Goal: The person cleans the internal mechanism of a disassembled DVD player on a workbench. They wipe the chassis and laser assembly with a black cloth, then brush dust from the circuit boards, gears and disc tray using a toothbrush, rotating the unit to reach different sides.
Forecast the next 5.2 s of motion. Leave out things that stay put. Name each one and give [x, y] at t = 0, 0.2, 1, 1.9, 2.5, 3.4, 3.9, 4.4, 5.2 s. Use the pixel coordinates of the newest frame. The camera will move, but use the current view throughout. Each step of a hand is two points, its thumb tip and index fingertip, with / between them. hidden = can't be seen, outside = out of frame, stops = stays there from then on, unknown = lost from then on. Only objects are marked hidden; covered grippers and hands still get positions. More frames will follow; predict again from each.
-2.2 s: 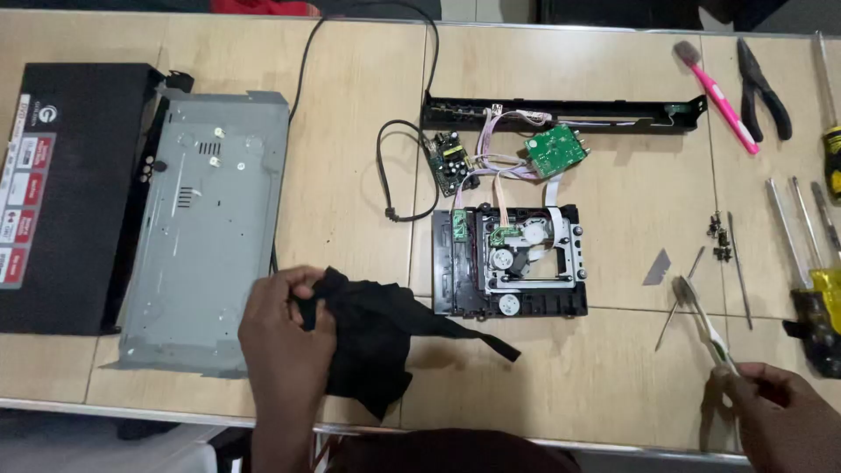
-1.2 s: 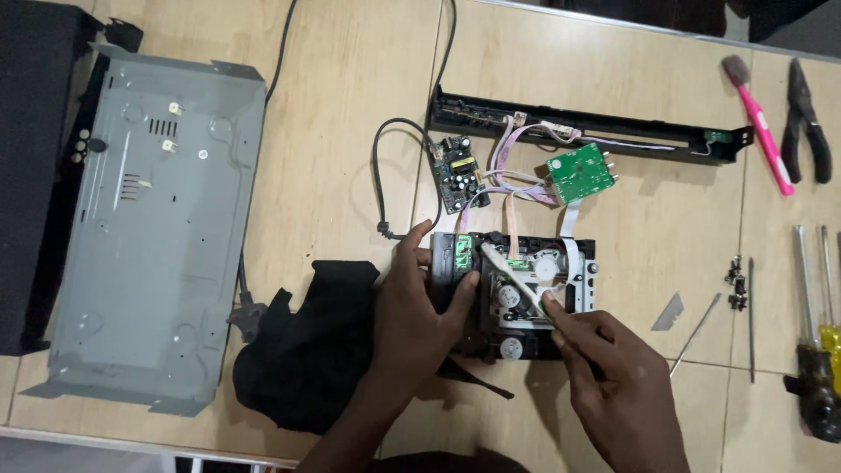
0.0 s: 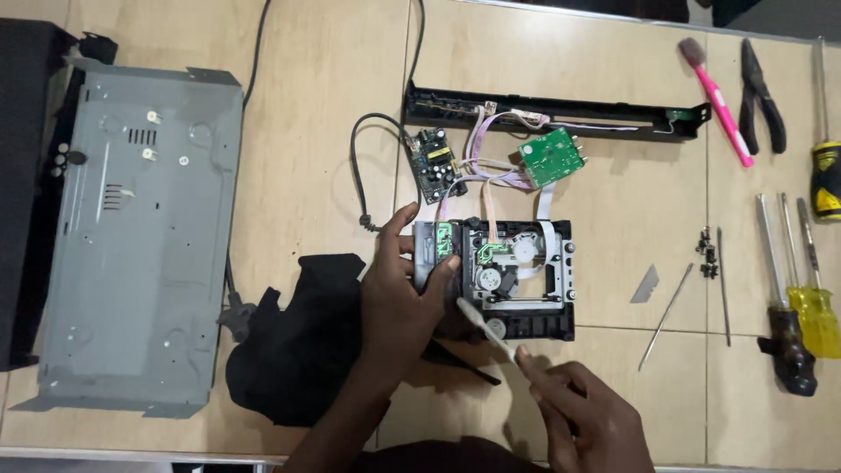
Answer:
black cloth: [300, 348] [300, 348] [300, 348] [300, 348] [300, 348] [300, 348] [347, 368] [427, 436] [482, 432]
green and white toothbrush: [513, 352] [535, 314] [505, 276] [525, 366] [510, 383] [710, 364] [692, 363] stops
left hand: [450, 261]/[414, 206] [452, 263]/[418, 208] [454, 263]/[426, 207] [452, 266]/[419, 213] [450, 264]/[411, 213] [443, 284]/[399, 235] [329, 344]/[314, 323] [428, 426]/[423, 352] [467, 378]/[412, 352]
right hand: [539, 389]/[516, 347] [552, 353]/[545, 304] [516, 314]/[505, 272] [545, 404]/[538, 355] [530, 415]/[518, 374] [712, 377]/[720, 362] [544, 375]/[542, 355] [463, 412]/[445, 394] [516, 389]/[524, 371]

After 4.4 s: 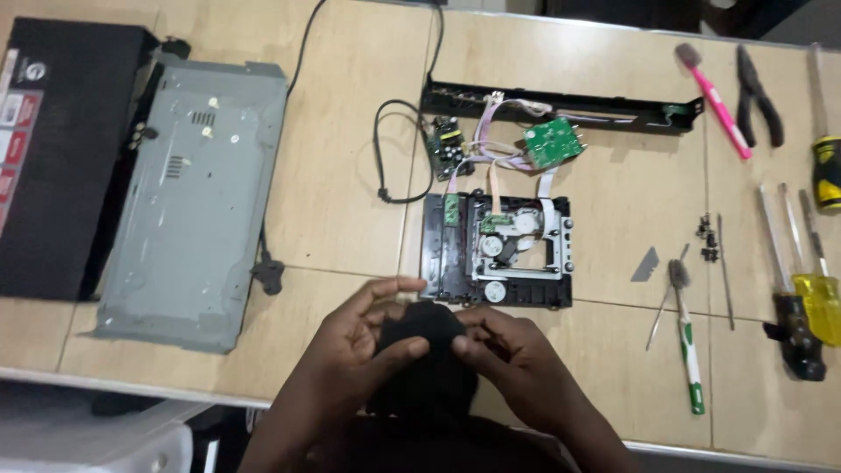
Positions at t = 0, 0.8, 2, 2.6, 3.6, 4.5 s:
black cloth: [423, 361] [475, 371] [472, 361] [481, 296] [465, 314] [476, 295]
left hand: [424, 345]/[423, 288] [463, 319]/[415, 294] [478, 310]/[422, 245] [464, 225]/[438, 228] [451, 222]/[439, 224] [451, 226]/[435, 222]
right hand: [456, 340]/[442, 331] [507, 332]/[516, 318] [483, 360]/[505, 324] [497, 208]/[507, 198] [466, 228]/[459, 222] [500, 203]/[510, 193]

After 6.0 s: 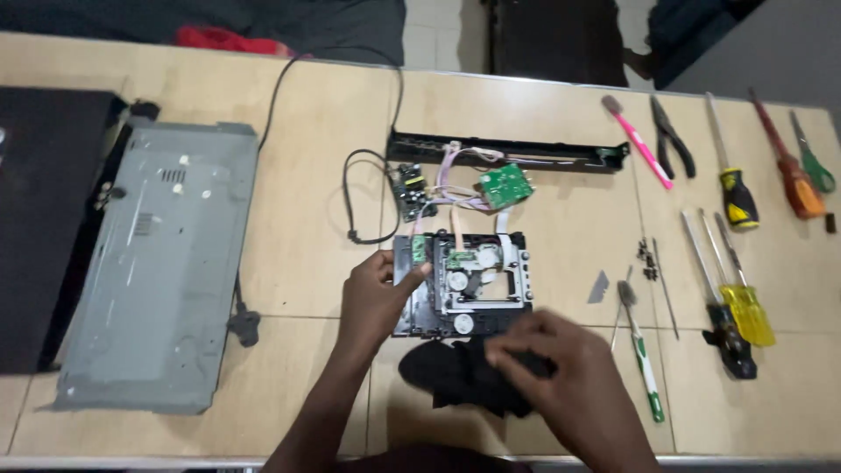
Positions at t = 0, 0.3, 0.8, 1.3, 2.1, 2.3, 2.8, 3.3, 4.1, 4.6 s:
black cloth: [467, 374] [518, 440] [537, 406] [548, 403] [546, 396] [545, 394] [544, 398] [597, 404] [551, 317] [562, 312]
left hand: [428, 266]/[414, 266] [435, 270]/[423, 268] [442, 343]/[439, 341] [512, 350]/[510, 341] [510, 323]/[520, 336] [513, 321]/[520, 336] [516, 325]/[525, 338] [517, 359]/[530, 377] [507, 346]/[516, 238] [505, 347]/[510, 237]
right hand: [490, 355]/[485, 346] [554, 437]/[559, 446] [576, 335]/[592, 324] [570, 341]/[580, 329] [549, 322]/[546, 321] [551, 322]/[549, 325] [543, 327]/[536, 313] [647, 352]/[629, 338] [523, 233]/[523, 227] [531, 228]/[526, 224]

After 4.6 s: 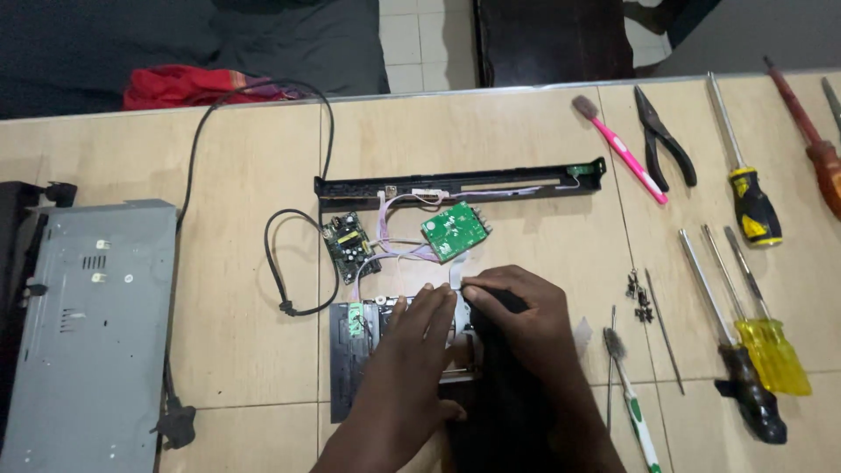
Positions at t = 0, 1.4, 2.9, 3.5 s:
black cloth: [506, 401] [498, 398] [504, 390] [452, 443]
left hand: [462, 421]/[453, 295] [334, 364]/[304, 337] [360, 440]/[307, 393] outside
right hand: [467, 293]/[463, 286] [470, 293]/[471, 287] [513, 300]/[507, 288] outside

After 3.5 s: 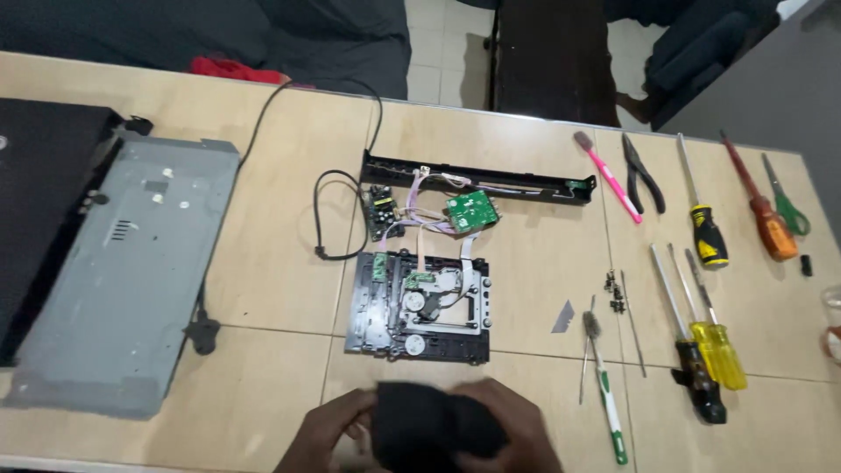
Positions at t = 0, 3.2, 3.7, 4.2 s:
black cloth: [431, 423] [279, 309] stops
green and white toothbrush: [606, 386] [605, 427] [598, 413] [596, 386]
right hand: [443, 447]/[443, 388] outside/[617, 460] [616, 456]/[604, 448] [589, 407]/[599, 416]

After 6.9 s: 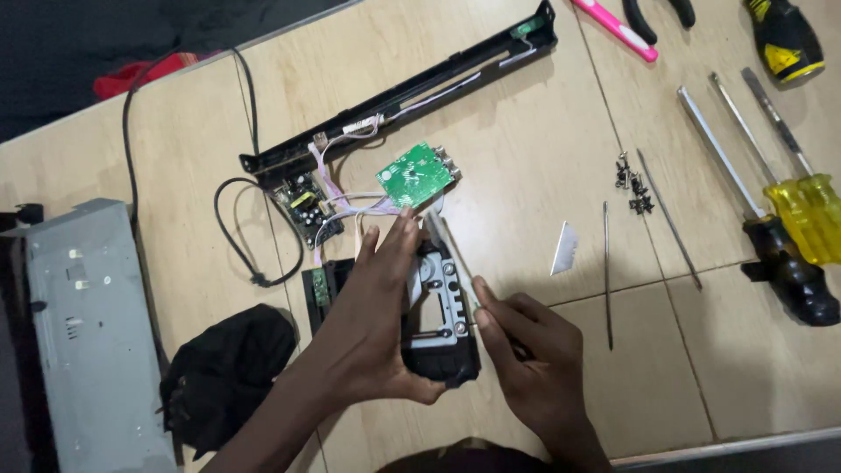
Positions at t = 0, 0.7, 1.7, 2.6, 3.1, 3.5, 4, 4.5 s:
black cloth: [226, 372] [226, 372] [226, 372] [226, 372] [226, 372] [226, 372] [226, 372] [258, 423]
green and white toothbrush: [476, 296] [481, 293] [485, 314] [495, 347] [494, 382] [552, 411] [678, 338] [665, 337]
DVD drive mechanism: [394, 318] [394, 311] [392, 314] [395, 313] [380, 302] [371, 299] [365, 324] [365, 324]
left hand: [459, 390]/[414, 230] [456, 383]/[406, 219] [459, 390]/[399, 221] [451, 387]/[400, 221] [440, 372]/[375, 215] [439, 370]/[370, 211] [446, 408]/[394, 228] [256, 434]/[244, 415]
right hand: [480, 314]/[476, 280] [487, 316]/[485, 282] [488, 339]/[486, 305] [498, 368]/[494, 334] [497, 400]/[491, 370] [563, 442]/[554, 438] [682, 351]/[692, 340] [627, 356]/[613, 355]

